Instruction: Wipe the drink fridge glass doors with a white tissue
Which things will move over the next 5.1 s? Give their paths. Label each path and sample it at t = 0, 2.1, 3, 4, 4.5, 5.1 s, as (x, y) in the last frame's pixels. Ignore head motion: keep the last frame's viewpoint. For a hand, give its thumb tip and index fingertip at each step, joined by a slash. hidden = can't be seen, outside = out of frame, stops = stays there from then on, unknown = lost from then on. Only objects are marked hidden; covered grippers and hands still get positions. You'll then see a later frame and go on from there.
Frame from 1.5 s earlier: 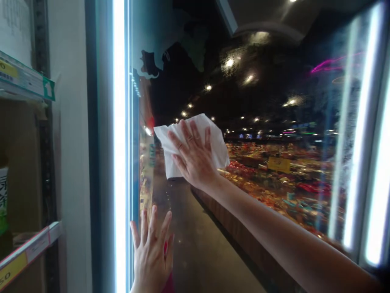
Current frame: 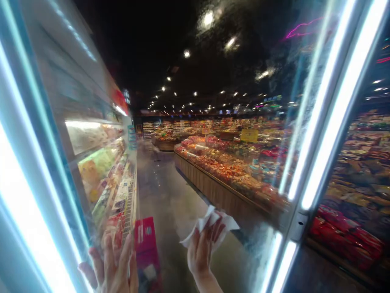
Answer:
white tissue: (209, 226) (184, 269) (207, 271) outside outside outside
left hand: (131, 256)/(131, 241) (167, 273)/(173, 251) outside/(162, 283) outside outside outside
right hand: (195, 233)/(206, 221) (174, 270)/(186, 247) (200, 278)/(194, 280) outside outside outside

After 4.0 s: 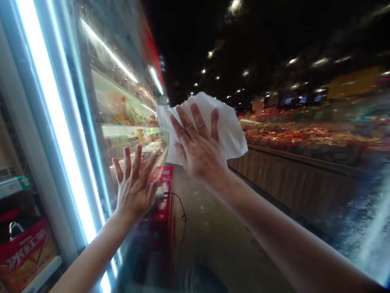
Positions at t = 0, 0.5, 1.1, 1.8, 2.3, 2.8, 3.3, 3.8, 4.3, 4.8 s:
white tissue: (204, 130) (258, 106) (344, 168) outside outside (377, 242) (238, 235) (189, 227) (153, 114) (108, 84)
left hand: (155, 181)/(155, 158) (194, 168)/(196, 140) (273, 167)/(285, 132) (357, 189)/(388, 158) (319, 212)/(333, 180) (255, 222)/(272, 200) (197, 213)/(208, 194) (157, 208)/(155, 192) (127, 183)/(121, 162) (128, 170)/(120, 149)
right hand: (176, 146)/(168, 122) (226, 125)/(234, 90) (298, 172)/(328, 141) outside (358, 240)/outside (325, 239)/(373, 232) (226, 240)/(216, 223) (183, 234)/(168, 226) (139, 140)/(120, 117) (98, 113)/(72, 81)

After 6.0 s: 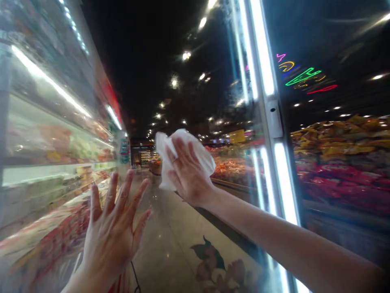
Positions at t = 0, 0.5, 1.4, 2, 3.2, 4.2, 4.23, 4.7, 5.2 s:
white tissue: (185, 159) (249, 151) (273, 242) outside outside (67, 272) (75, 249) (115, 223) (105, 133)
left hand: (152, 215)/(148, 182) (206, 208)/(206, 180) (240, 263)/(250, 239) outside outside outside outside (85, 275)/(69, 240) (42, 202)/(43, 142)
right hand: (175, 163)/(176, 137) (235, 155)/(241, 134) (253, 253)/(264, 232) outside outside outside outside (105, 226)/(82, 227) (97, 135)/(79, 136)

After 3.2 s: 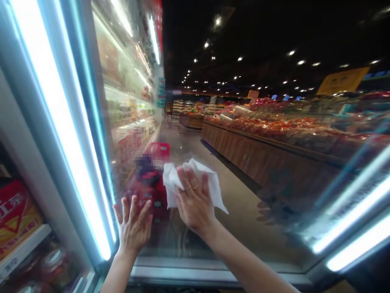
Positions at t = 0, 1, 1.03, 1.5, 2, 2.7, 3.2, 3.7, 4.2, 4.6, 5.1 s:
white tissue: (194, 185) (143, 148) (146, 133) (192, 107) outside outside outside hidden hidden hidden hidden
left hand: (147, 213)/(149, 203) (138, 213)/(125, 204) (139, 212)/(127, 203) (157, 153)/(150, 110) (123, 45)/outside unknown
right hand: (175, 202)/(169, 190) (134, 171)/(117, 156) (134, 168)/(118, 152) (183, 106)/(157, 106) outside unknown

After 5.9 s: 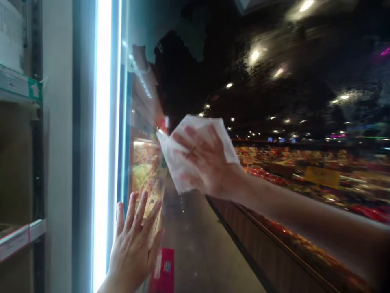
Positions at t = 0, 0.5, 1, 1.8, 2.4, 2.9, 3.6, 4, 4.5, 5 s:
white tissue: (197, 152) (170, 108) (213, 119) outside outside (380, 39) (152, 62) (182, 67) (235, 169) (307, 200)
left hand: (155, 225)/(161, 202) (152, 209)/(152, 185) (190, 180)/(191, 151) (387, 181)/outside (377, 155)/outside (287, 111)/(280, 80) (158, 141)/(155, 110) (152, 189)/(151, 162) (171, 213)/(173, 185) (243, 246)/(252, 216)
right hand: (176, 180)/(167, 155) (150, 131)/(136, 108) (204, 123)/(192, 102) outside outside (333, 57)/(339, 23) (140, 71)/(125, 49) (159, 91)/(148, 63) (219, 174)/(222, 143) (273, 208)/(297, 182)

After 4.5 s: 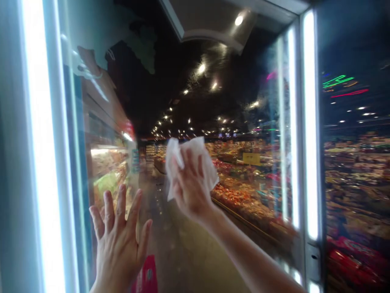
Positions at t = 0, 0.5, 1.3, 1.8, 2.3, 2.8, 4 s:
white tissue: (191, 167) (237, 181) (262, 217) (257, 208) (244, 228) outside (231, 261)
left hand: (142, 221)/(140, 193) (205, 229)/(206, 202) (245, 236)/(248, 217) (239, 238)/(244, 218) (216, 247)/(220, 225) (183, 291)/(188, 264) (189, 271)/(199, 248)
right hand: (180, 173)/(178, 147) (221, 191)/(230, 169) (250, 227)/(246, 213) (249, 221)/(242, 211) (235, 239)/(226, 228) outside/(200, 287) (215, 263)/(208, 248)

